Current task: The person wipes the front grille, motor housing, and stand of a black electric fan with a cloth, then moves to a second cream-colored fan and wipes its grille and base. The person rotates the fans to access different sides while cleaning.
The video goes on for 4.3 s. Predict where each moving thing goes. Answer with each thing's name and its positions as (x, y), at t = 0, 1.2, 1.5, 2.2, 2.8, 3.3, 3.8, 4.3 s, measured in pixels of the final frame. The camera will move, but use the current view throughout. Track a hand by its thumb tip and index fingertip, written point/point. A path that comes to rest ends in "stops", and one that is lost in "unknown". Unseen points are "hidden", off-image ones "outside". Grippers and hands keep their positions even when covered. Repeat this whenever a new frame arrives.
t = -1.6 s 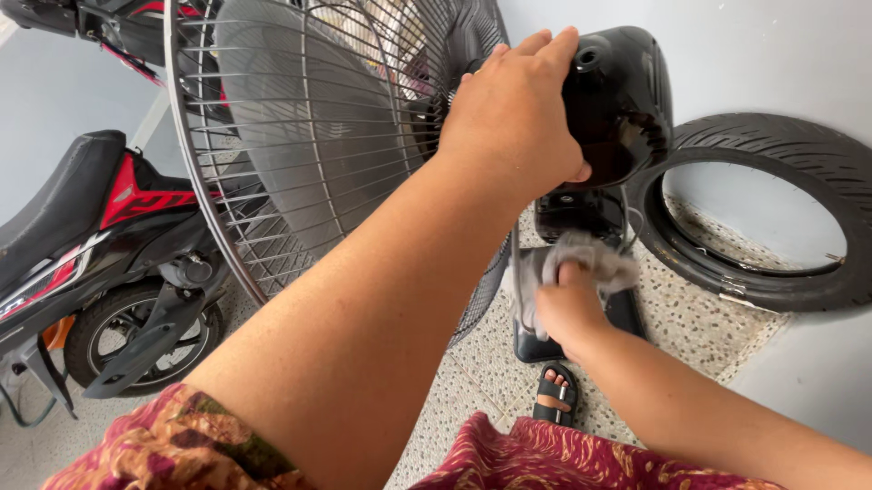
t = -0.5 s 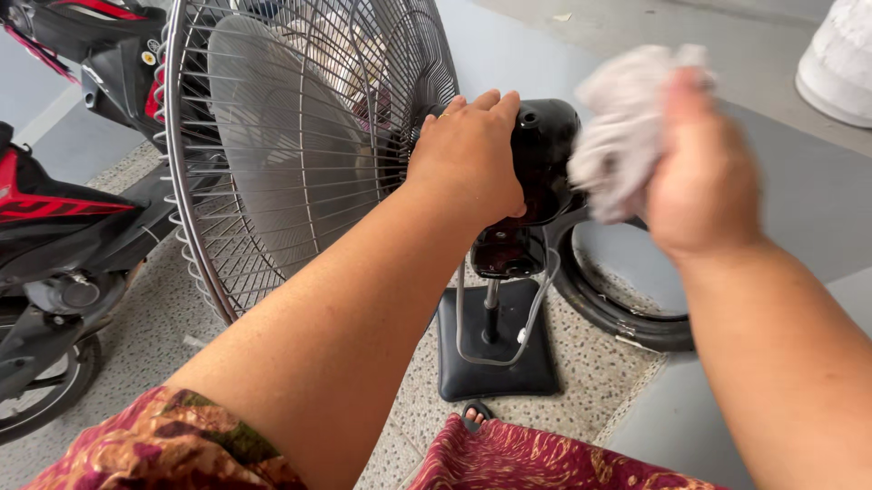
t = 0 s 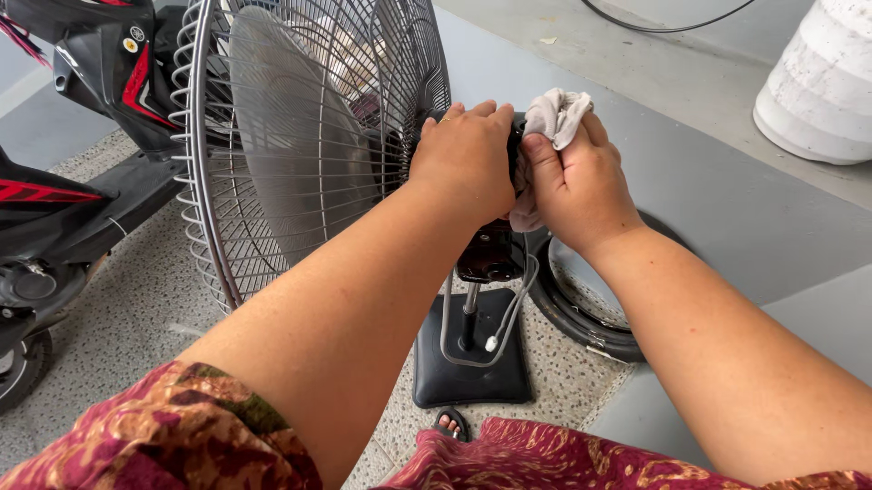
gray cloth: (549, 129) (621, 216) (624, 149) (542, 156) (437, 109) (591, 158) (559, 270) (573, 251)
black pedestal fan: (395, 157) (381, 159) (370, 176) (370, 176) (387, 189) (398, 190) (409, 195) (408, 198)
left hand: (498, 201)/(502, 125) (517, 219)/(497, 102) (590, 212)/(553, 63) (511, 144)/(546, 154) (341, 114)/outside (353, 143)/outside (358, 146)/outside (355, 140)/outside
right hand: (535, 137)/(541, 123) (619, 130)/(618, 151) (772, 85)/(613, 67) (574, 187)/(556, 123) (422, 137)/(455, 119) (504, 110)/(522, 120) (519, 132)/(504, 143) (597, 192)/(566, 184)

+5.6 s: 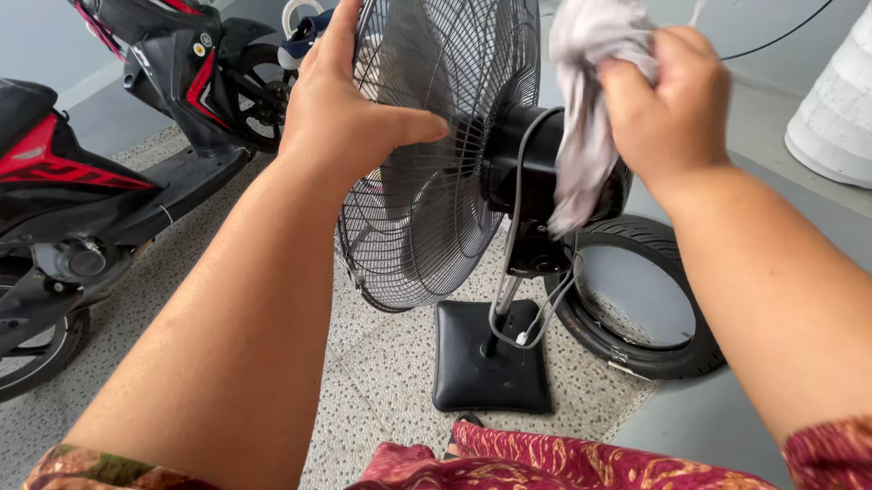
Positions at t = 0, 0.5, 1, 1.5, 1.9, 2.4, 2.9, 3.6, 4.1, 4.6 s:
gray cloth: (589, 95) (622, 169) (626, 131) (647, 131) (665, 130) (629, 137) (617, 152) (575, 287) (345, 367) (313, 285)
black pedestal fan: (484, 161) (489, 155) (485, 137) (488, 134) (491, 138) (483, 167) (483, 165) (425, 168) (401, 163) (401, 163)
left hand: (430, 137)/outside (510, 197)/(534, 83) (561, 225)/(594, 114) (570, 220)/(590, 113) (572, 220)/(594, 113) (596, 128)/(570, 25) (443, 94)/outside (309, 60)/(333, 56) (303, 318)/(298, 243) (306, 249)/(325, 256)
right hand: (606, 84)/(611, 92) (630, 145)/(622, 155) (649, 128)/(607, 136) (574, 241)/(576, 228) (684, 124)/(661, 105) (610, 159)/(638, 135) (619, 152)/(642, 130) (593, 239)/(599, 236) (371, 298)/(363, 289) (441, 189)/(461, 198)

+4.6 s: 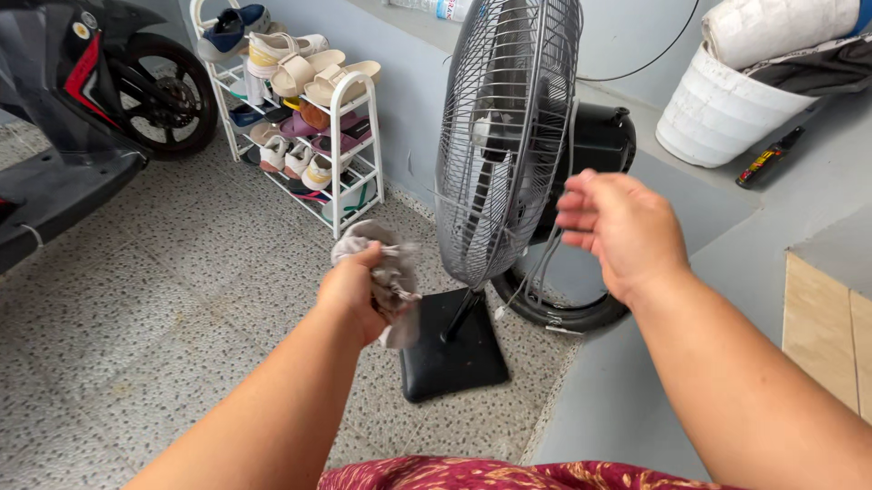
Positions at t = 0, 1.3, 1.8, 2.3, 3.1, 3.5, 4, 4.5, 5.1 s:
gray cloth: (386, 279) (436, 186) (440, 137) (450, 110) (483, 67) (473, 81) (469, 77) (503, 42) (489, 74)
black pedestal fan: (531, 152) (485, 124) (483, 114) (478, 115) (491, 118) (487, 124) (480, 118) (490, 126) (492, 131)
left hand: (378, 245)/(393, 250) (447, 159)/(451, 177) (463, 137)/(464, 147) (470, 110)/(471, 116) (485, 90)/(488, 79) (473, 112)/(477, 90) (468, 108)/(472, 82) (495, 83)/(498, 66) (476, 108)/(482, 88)
right hand: (582, 175)/(570, 184) (523, 160)/(570, 47) (493, 142)/(562, 47) (501, 136)/(562, 45) (496, 135)/(571, 57) (491, 141)/(564, 58) (487, 142)/(549, 47) (489, 141)/(561, 63) (490, 141)/(564, 63)

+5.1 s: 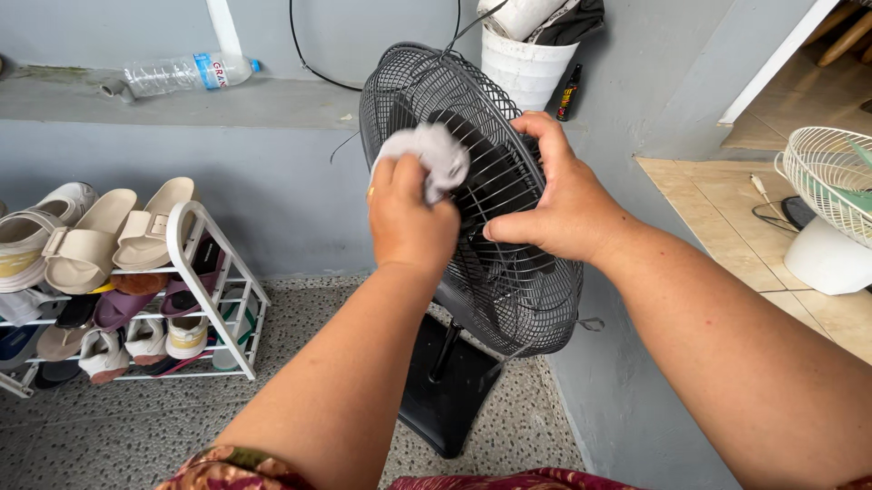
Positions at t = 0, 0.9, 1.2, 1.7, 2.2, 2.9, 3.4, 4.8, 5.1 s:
gray cloth: (425, 157) (459, 204) (404, 238) (422, 210) (389, 179) (369, 276) (404, 259) (417, 269) (371, 208)
black pedestal fan: (473, 215) (473, 214) (472, 214) (469, 212) (464, 219) (420, 213) (422, 188) (452, 191) (442, 190)
left hand: (430, 197)/(427, 175) (472, 233)/(460, 214) (431, 263)/(429, 241) (438, 232)/(433, 221) (396, 180)/(384, 175) (382, 256)/(380, 243) (417, 225)/(437, 231) (428, 104)/(455, 116) (425, 127)/(450, 134)
right hand: (494, 232)/(519, 120) (490, 227)/(516, 117) (491, 232)/(519, 119) (492, 227)/(519, 116) (488, 234)/(509, 119) (487, 263)/(507, 156) (384, 274)/(431, 223) (400, 284)/(430, 271) (369, 216)/(387, 212)

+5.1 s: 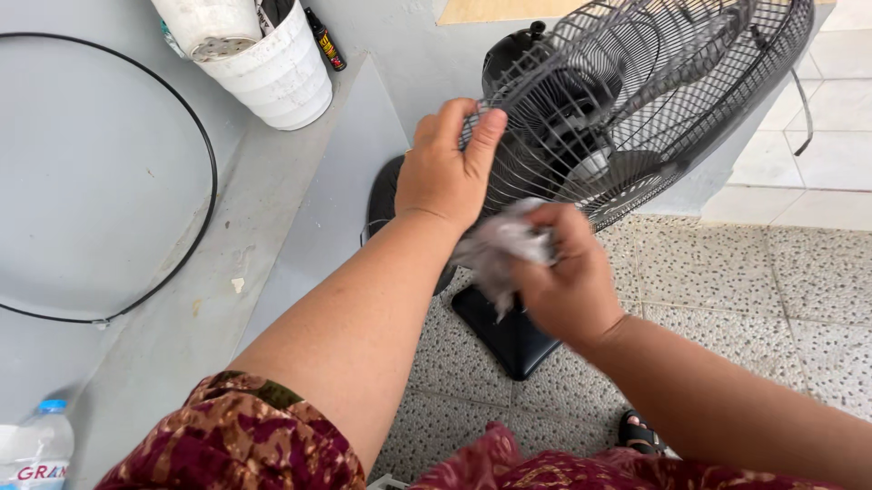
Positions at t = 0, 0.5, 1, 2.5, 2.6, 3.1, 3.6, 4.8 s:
gray cloth: (504, 249) (617, 210) (594, 210) (513, 294) (519, 289) (582, 253) hidden outside
black pedestal fan: (593, 143) (593, 148) (590, 150) (571, 156) (576, 158) (575, 165) (578, 156) (479, 141)
left hand: (496, 120)/(474, 112) (489, 121)/(468, 117) (487, 125)/(465, 121) (474, 132)/(450, 127) (474, 137)/(451, 129) (475, 150)/(450, 136) (474, 143)/(448, 132) outside
right hand: (515, 254)/(527, 231) (621, 200)/(633, 192) (624, 170)/(631, 159) (544, 275)/(541, 269) (555, 259)/(550, 259) (643, 212)/(619, 195) unknown

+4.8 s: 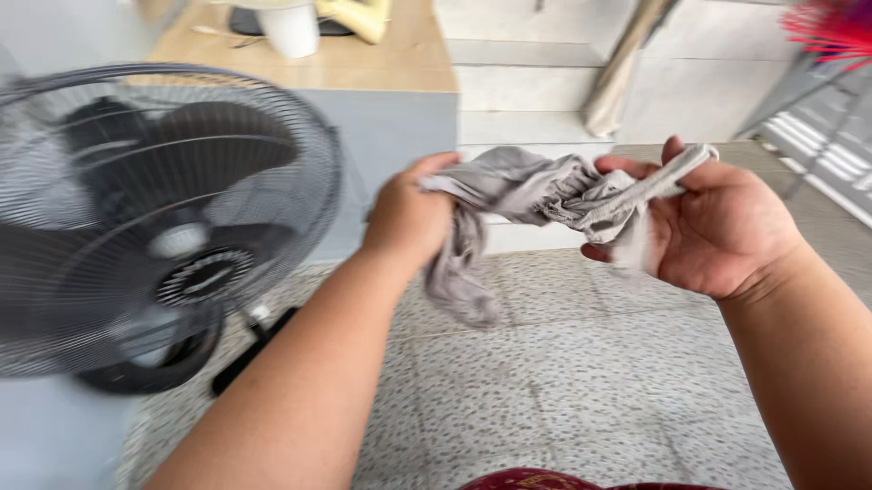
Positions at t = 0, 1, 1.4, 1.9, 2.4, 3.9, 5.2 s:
gray cloth: (538, 201) (571, 87) (495, 76) (458, 79) (412, 69) (242, 26) (262, 37)
left hand: (439, 192)/(458, 159) (529, 87)/(525, 120) (480, 65)/(496, 79) (441, 64)/(448, 87) (336, 22)/(322, 56) (307, 27)/(300, 40) (303, 25)/(255, 30)
right hand: (688, 158)/(650, 153) (581, 92)/(578, 75) (502, 71)/(495, 67) (456, 76)/(446, 78) (411, 53)/(403, 64) (256, 28)/(239, 28) (280, 37)/(267, 41)

